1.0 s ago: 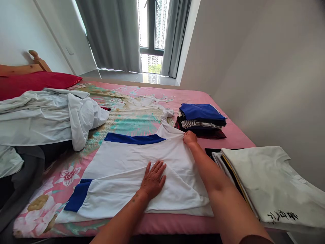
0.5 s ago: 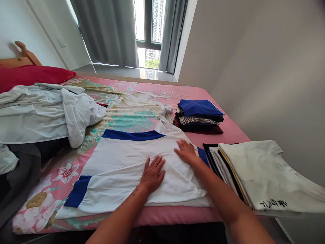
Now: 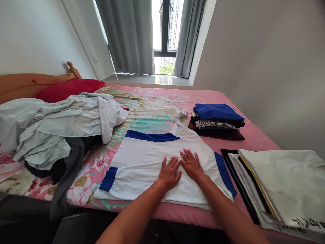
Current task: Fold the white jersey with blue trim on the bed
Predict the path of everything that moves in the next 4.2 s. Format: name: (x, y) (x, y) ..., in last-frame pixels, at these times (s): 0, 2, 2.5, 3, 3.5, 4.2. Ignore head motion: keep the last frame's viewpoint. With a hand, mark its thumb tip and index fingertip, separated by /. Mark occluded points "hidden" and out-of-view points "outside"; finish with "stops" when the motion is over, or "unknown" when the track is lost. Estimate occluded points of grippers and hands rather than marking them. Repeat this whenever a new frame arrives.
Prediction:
white jersey with blue trim: (161, 165) (152, 152) (151, 155) (156, 163) (160, 177) (147, 193)
left hand: (181, 173)/(182, 161) (129, 134)/(127, 130) (130, 134)/(128, 130) (130, 133)/(131, 130) (116, 152)/(120, 152) (114, 164)/(118, 163)
right hand: (181, 161)/(180, 153) (184, 119)/(184, 119) (179, 126)/(176, 118) (195, 117)/(198, 114) unknown

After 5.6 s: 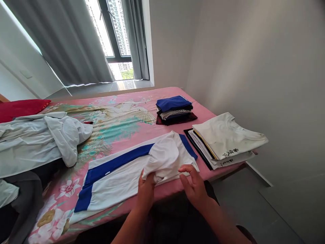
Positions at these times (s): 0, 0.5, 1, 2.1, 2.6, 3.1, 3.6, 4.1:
white jersey with blue trim: (140, 169) (145, 161) (143, 166) (143, 172) (144, 182) (147, 183) (146, 177) (146, 172)
left hand: (157, 170)/(158, 163) (148, 166)/(147, 160) (170, 201)/(171, 193) outside/(169, 220) outside outside (183, 221)/(180, 215) (175, 208)/(177, 217)

